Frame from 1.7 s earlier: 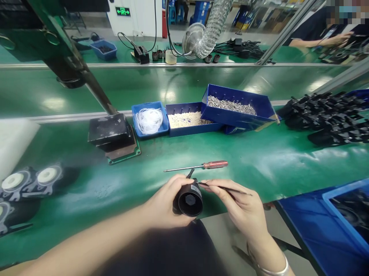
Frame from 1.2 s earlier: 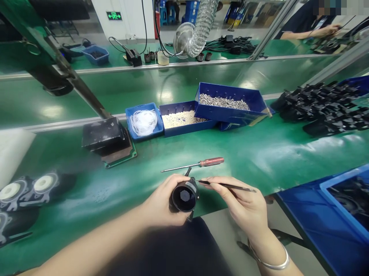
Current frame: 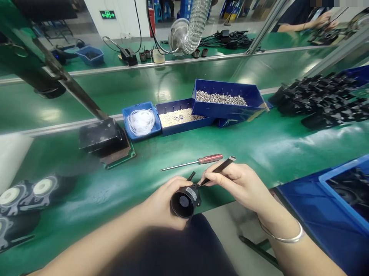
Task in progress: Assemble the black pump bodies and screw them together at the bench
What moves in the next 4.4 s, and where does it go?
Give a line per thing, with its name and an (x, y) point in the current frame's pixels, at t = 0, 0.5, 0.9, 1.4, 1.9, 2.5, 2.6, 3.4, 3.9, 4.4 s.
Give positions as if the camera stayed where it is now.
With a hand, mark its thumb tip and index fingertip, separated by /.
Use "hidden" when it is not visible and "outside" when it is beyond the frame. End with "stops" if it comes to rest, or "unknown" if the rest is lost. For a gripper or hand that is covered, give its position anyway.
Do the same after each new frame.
black tweezers: (217, 170) (219, 185) (214, 210) (220, 203) (217, 211) (221, 204) (221, 202) (219, 198) (213, 197) (210, 193)
left hand: (184, 220)/(194, 187) (185, 216)/(194, 185) (184, 208)/(191, 181) (186, 212)/(192, 183) (184, 214)/(192, 181) (186, 216)/(193, 183) (186, 216)/(194, 184) (184, 213)/(191, 181) stops
right hand: (209, 175)/(205, 184) (209, 186)/(200, 186) (205, 202)/(195, 193) (208, 196)/(198, 193) (209, 203)/(196, 195) (208, 197)/(199, 195) (209, 196)/(200, 195) (206, 194)/(198, 190) (203, 194)/(194, 189) (199, 191)/(191, 185)

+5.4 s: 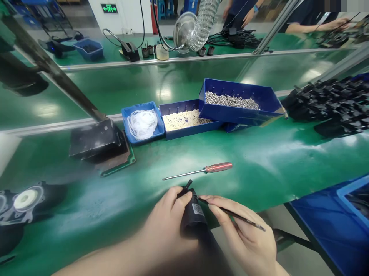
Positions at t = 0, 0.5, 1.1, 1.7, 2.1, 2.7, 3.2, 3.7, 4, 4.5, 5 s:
black tweezers: (232, 214) (233, 206) (232, 214) (223, 247) (230, 231) (232, 235) (226, 238) (220, 252) (227, 253) (222, 255) (216, 256)
right hand: (216, 209)/(208, 203) (218, 202)/(209, 199) (218, 207)/(209, 203) (210, 229)/(203, 220) (213, 219)/(206, 214) (216, 222)/(205, 216) (213, 227)/(205, 220) (209, 232)/(200, 222) (213, 227)/(205, 222) (213, 238)/(200, 221) (211, 239)/(198, 221)

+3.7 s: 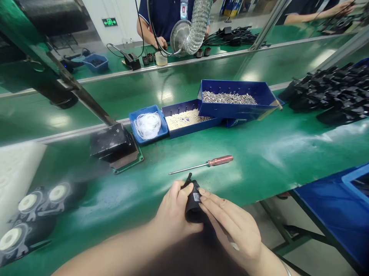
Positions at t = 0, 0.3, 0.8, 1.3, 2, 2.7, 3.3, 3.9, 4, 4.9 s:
black tweezers: (220, 226) (227, 226) (222, 229) (217, 230) (217, 225) (221, 228) (225, 235) (224, 226) (230, 219) (230, 217)

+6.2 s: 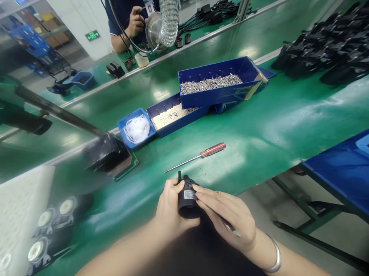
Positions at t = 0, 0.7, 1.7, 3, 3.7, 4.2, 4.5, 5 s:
black tweezers: (218, 215) (217, 217) (211, 219) (221, 226) (213, 202) (215, 200) (216, 199) (213, 192)
right hand: (206, 205)/(195, 197) (204, 204)/(194, 198) (207, 208)/(192, 199) (210, 211)/(198, 201) (207, 195)/(194, 186) unknown

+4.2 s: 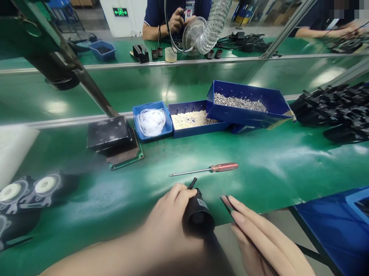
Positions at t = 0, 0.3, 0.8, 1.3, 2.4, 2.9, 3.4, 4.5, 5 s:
black pump body with white label: (198, 215) (196, 212) (196, 211) (196, 209) (195, 209) (196, 209) (194, 209) (195, 210) (193, 204)
black tweezers: (239, 226) (241, 225) (235, 216) (237, 223) (234, 231) (232, 233) (237, 230) (240, 232) (239, 225)
left hand: (193, 231)/(198, 196) (194, 229)/(198, 196) (191, 226)/(197, 194) (191, 224)/(197, 190) (191, 223)/(199, 191) (192, 223)/(198, 192) stops

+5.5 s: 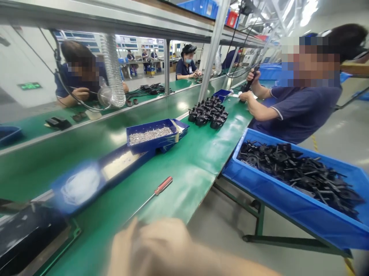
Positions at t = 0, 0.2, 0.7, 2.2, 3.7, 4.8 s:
black tweezers: (154, 227) (153, 225) (158, 213) (151, 238) (144, 239) (149, 232)
right hand: (140, 242)/(135, 242) (143, 231)/(138, 228) (148, 217)/(144, 214) (145, 234)/(132, 230) (137, 235)/(122, 235) (141, 233)/(129, 232)

